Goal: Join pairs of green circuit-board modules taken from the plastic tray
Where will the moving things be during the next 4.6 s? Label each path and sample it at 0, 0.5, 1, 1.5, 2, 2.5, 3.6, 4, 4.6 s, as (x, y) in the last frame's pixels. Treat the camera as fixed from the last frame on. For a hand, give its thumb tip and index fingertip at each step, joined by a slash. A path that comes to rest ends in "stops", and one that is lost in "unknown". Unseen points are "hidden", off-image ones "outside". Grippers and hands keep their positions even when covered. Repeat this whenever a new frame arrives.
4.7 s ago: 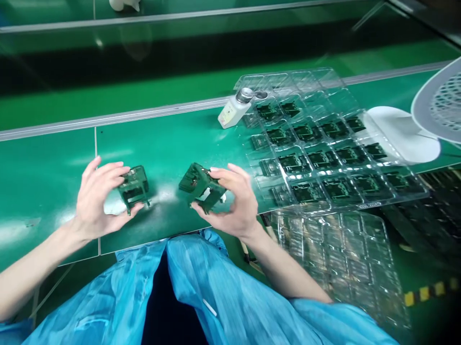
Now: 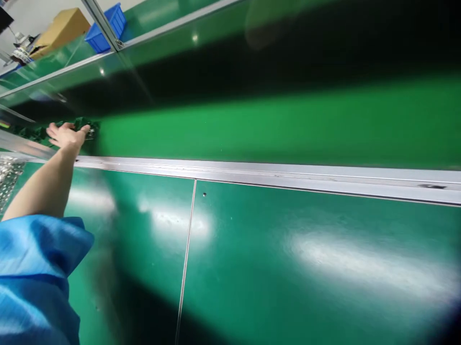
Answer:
green circuit-board module: (81, 127) (95, 145) (121, 178) outside outside outside outside outside outside
green circuit-board module: (91, 132) (108, 154) (137, 191) outside outside hidden outside hidden hidden

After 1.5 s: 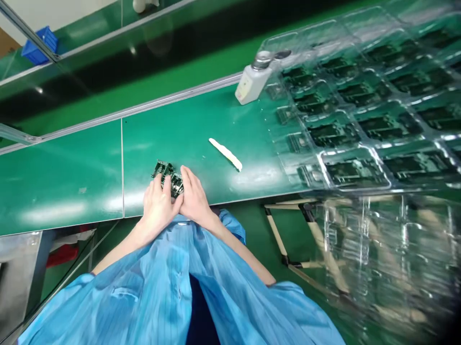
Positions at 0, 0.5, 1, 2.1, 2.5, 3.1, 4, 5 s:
green circuit-board module: (176, 185) (191, 186) (191, 185) (184, 177) (190, 173) (185, 175) (180, 173) (187, 166)
white and yellow wrapped tool: (226, 154) (226, 154) (226, 154) (226, 154) (226, 154) (226, 154) (226, 154) (228, 171)
left hand: (182, 191)/(172, 177) (157, 174)/(158, 157) (167, 171)/(168, 171) (166, 171)/(165, 170) (162, 180)/(159, 150) (169, 187)/(166, 163) (169, 192)/(163, 164) (167, 195)/(158, 162)
right hand: (170, 191)/(177, 164) (185, 191)/(188, 165) (184, 194)/(192, 166) (174, 187)/(183, 167) (180, 184)/(187, 163) (178, 186)/(190, 159) (178, 191)/(179, 162) (231, 173)/(226, 170)

